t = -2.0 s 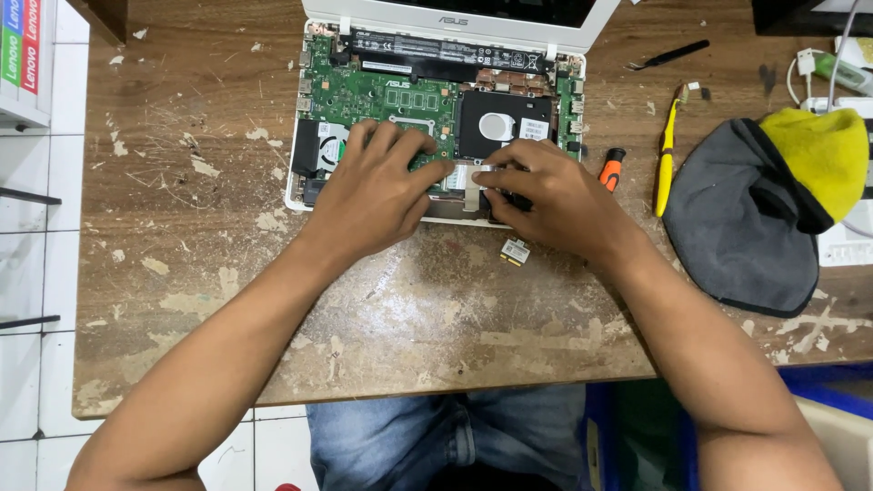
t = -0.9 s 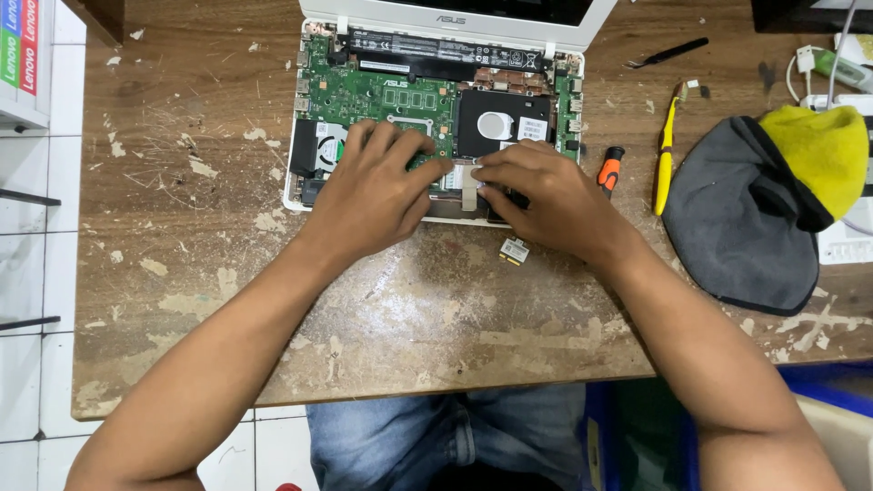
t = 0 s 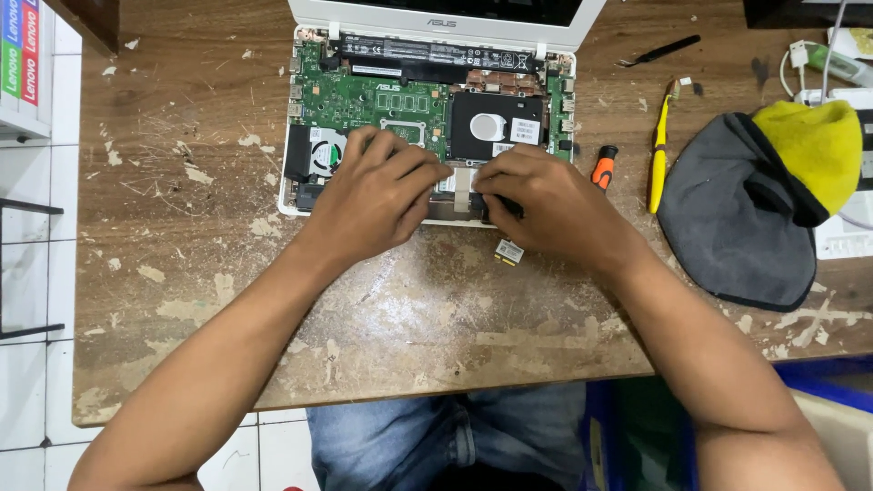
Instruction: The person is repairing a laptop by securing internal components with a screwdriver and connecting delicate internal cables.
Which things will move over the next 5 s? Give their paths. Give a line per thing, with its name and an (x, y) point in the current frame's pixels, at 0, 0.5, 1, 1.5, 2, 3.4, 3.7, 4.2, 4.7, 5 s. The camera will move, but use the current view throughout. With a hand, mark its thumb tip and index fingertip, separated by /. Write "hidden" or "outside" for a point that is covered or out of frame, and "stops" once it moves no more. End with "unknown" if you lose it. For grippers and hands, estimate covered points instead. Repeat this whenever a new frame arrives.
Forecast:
small Wi-Fi card with white label: (509, 252) (509, 252) (509, 252) (509, 252) (509, 252) (509, 252) (509, 252) (509, 252) (505, 262) (489, 240)
yellow toothbrush: (659, 149) (659, 149) (659, 149) (659, 149) (659, 149) (659, 149) (659, 149) (659, 149) (687, 143) (667, 141)
left hand: (428, 187)/(441, 181) (427, 188)/(444, 180) (423, 195)/(442, 191) (428, 189)/(440, 183) (427, 188)/(434, 189) (447, 207)/(451, 209) (449, 212)/(452, 210) (507, 263)/(514, 237) (508, 268)/(516, 246) (500, 260)/(509, 251)
right hand: (485, 201)/(478, 198) (504, 193)/(477, 195) (503, 196)/(471, 197) (501, 201)/(459, 195) (499, 202)/(458, 193) (555, 169)/(565, 174) (591, 174)/(603, 171) (579, 190)/(588, 181) (634, 135)/(659, 124) (644, 154)/(653, 127)

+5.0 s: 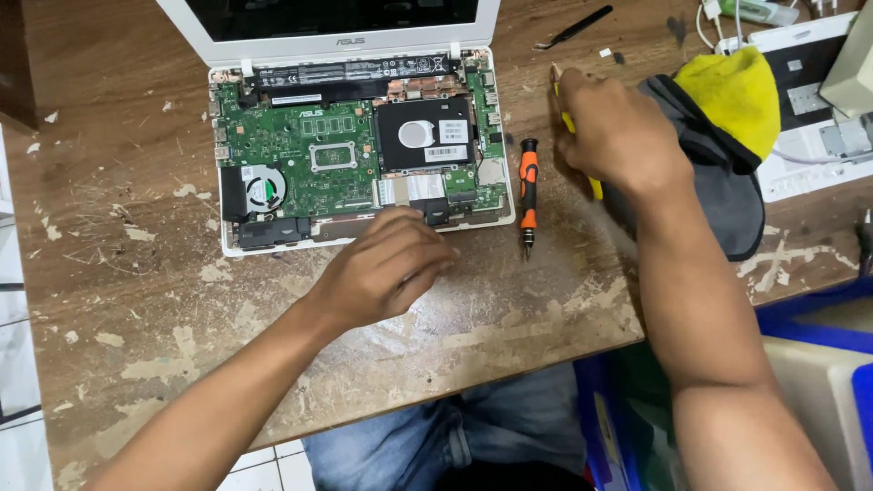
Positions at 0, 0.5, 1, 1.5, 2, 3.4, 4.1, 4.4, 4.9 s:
small Wi-Fi card with white label: (438, 246) (400, 213) (400, 212) (406, 218) (409, 217) (409, 216) (399, 219) (413, 228) (402, 225)
yellow toothbrush: (570, 125) (444, 182) (435, 199) (435, 193) (438, 193) (442, 188) (436, 200) (427, 205) (431, 209)
left hand: (446, 266)/(451, 256) (400, 220)/(402, 192) (396, 214)/(368, 191) (405, 220)/(371, 199) (412, 226)/(385, 217) (409, 224)/(419, 218) (411, 232)/(419, 241) (418, 242)/(421, 246) (405, 238)/(416, 246)
right hand: (576, 134)/(580, 106) (465, 187)/(459, 176) (437, 195)/(457, 203) (436, 191)/(451, 201) (433, 190)/(465, 202) (434, 186)/(463, 195) (427, 199)/(462, 208) (415, 200)/(446, 210) (419, 202)/(463, 210)

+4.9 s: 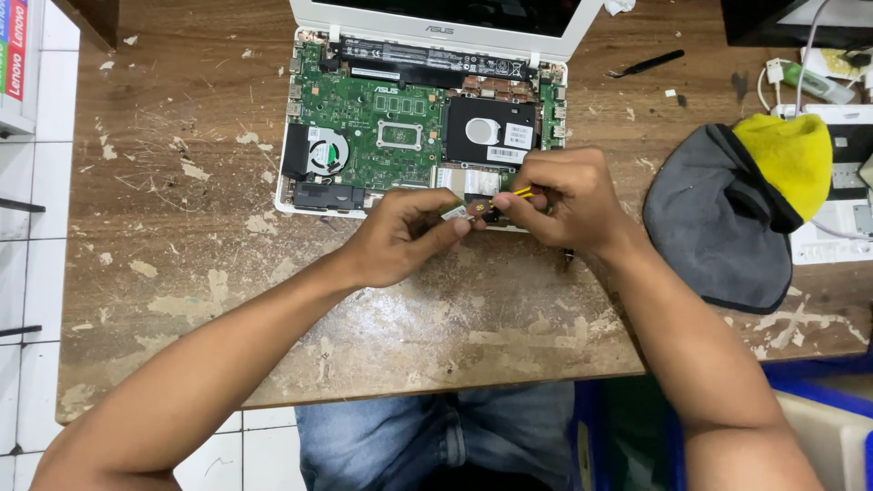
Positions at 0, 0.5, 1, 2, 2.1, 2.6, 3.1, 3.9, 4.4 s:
yellow toothbrush: (527, 194) (540, 180) (529, 178) (518, 189) (513, 190) (515, 188) (537, 172) (522, 181) (520, 178)
left hand: (463, 224)/(470, 234) (465, 218)/(475, 225) (474, 239)/(481, 239) (466, 222)/(476, 218) (463, 224)/(473, 223) (462, 223)/(476, 218) (465, 210)/(467, 213) (461, 203)/(449, 186) (464, 209)/(448, 195)
right hand: (487, 192)/(523, 208) (504, 177)/(536, 200) (491, 171)/(517, 194) (481, 184)/(508, 200) (477, 190)/(505, 204) (482, 188)/(509, 201) (499, 162)/(523, 187) (482, 177)/(507, 192) (479, 176)/(502, 190)

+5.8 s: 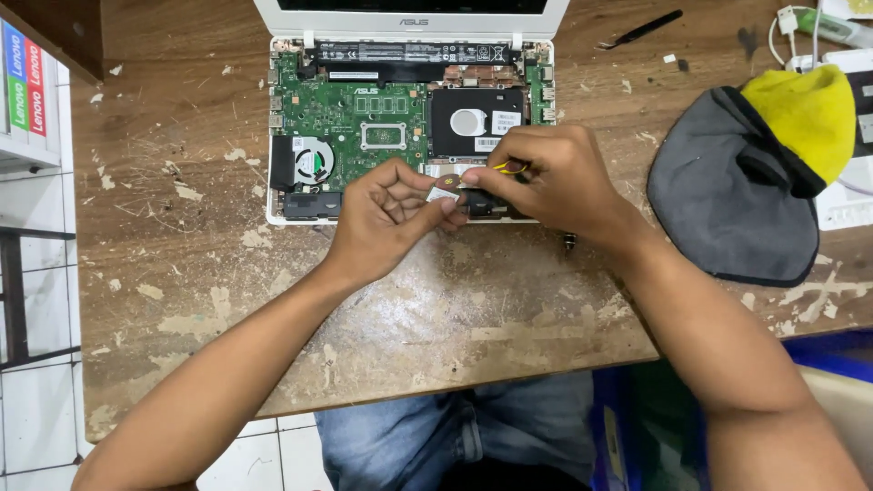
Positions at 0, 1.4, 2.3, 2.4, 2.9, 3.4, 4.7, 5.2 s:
yellow toothbrush: (505, 168) (508, 174) (507, 178) (507, 176) (504, 191) (520, 174) (507, 194) (512, 177)
left hand: (452, 208)/(443, 190) (455, 215)/(447, 189) (451, 209)/(443, 188) (450, 208)/(441, 189) (451, 215)/(435, 200) (442, 200)/(423, 191) (450, 213)/(436, 195) (448, 210)/(442, 185)
right hand: (468, 172)/(490, 179) (471, 182)/(492, 187) (473, 181)/(494, 192) (468, 181)/(489, 192) (458, 195)/(483, 206) (473, 177)/(501, 193) (461, 191)/(489, 207) (466, 175)/(494, 195)

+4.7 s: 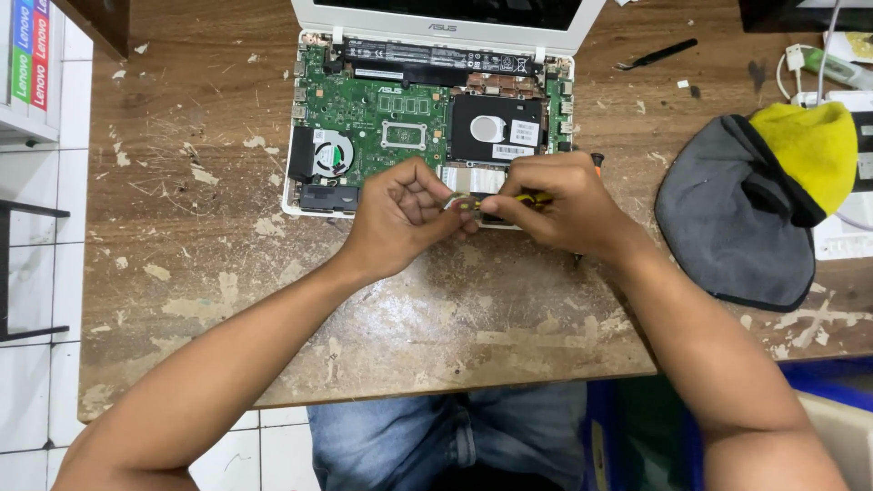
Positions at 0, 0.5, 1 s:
yellow toothbrush: (525, 199) (532, 183) (549, 188)
right hand: (481, 194)/(506, 211) (487, 178)/(512, 199) (502, 177)/(531, 203)

